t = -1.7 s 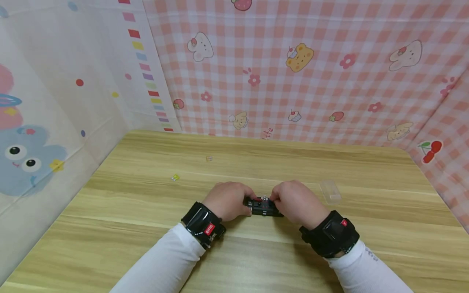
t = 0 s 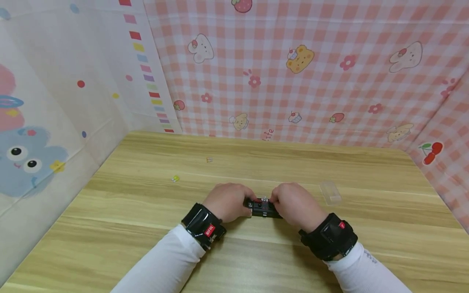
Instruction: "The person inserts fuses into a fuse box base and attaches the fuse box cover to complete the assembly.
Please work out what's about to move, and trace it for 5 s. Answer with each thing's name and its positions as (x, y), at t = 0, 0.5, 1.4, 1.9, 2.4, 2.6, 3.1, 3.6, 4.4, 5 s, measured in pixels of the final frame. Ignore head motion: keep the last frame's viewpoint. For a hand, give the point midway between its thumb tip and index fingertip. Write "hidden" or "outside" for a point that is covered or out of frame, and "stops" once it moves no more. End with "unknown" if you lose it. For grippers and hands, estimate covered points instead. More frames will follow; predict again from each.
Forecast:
left hand: (253, 206) (253, 206) (253, 206) (254, 206) (253, 205) (251, 202) (230, 170) (214, 158) (207, 155) (209, 160)
right hand: (269, 202) (269, 205) (275, 209) stops

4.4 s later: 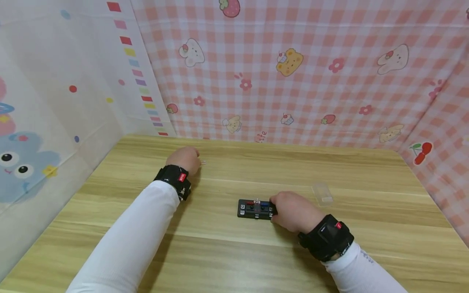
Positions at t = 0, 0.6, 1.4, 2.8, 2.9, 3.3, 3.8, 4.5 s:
left hand: (200, 158) (203, 162) (205, 161) (203, 162) (203, 162) (203, 161) (205, 161) (209, 163)

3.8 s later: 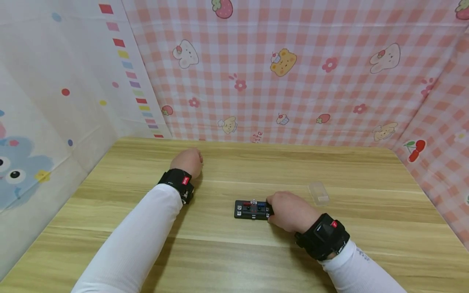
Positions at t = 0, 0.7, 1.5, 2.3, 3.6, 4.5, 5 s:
orange blade fuse: hidden hidden (220, 175) (234, 192) (247, 208) (247, 208) hidden
left hand: (201, 163) (205, 165) (220, 172) (233, 189) (245, 205) stops

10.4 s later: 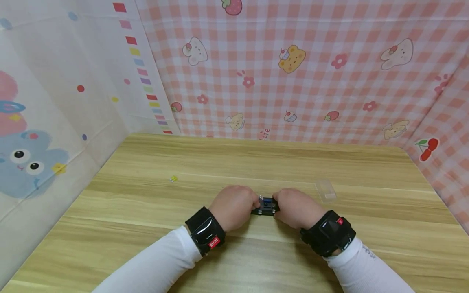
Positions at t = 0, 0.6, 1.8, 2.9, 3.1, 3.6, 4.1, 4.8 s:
left hand: (253, 204) (254, 204) (197, 174) (176, 174) stops

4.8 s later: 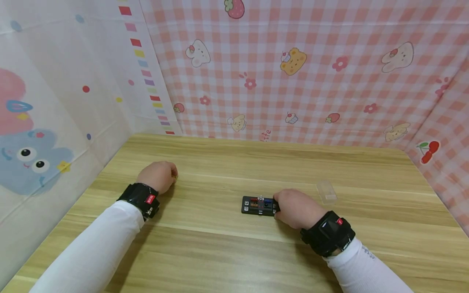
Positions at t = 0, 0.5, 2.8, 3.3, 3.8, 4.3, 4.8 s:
yellow blade fuse: (174, 176) hidden (223, 184) (238, 190) (255, 198) (264, 203) (267, 205)
left hand: (177, 177) (176, 178) (223, 183) (237, 189) (252, 195) (261, 199) (265, 202)

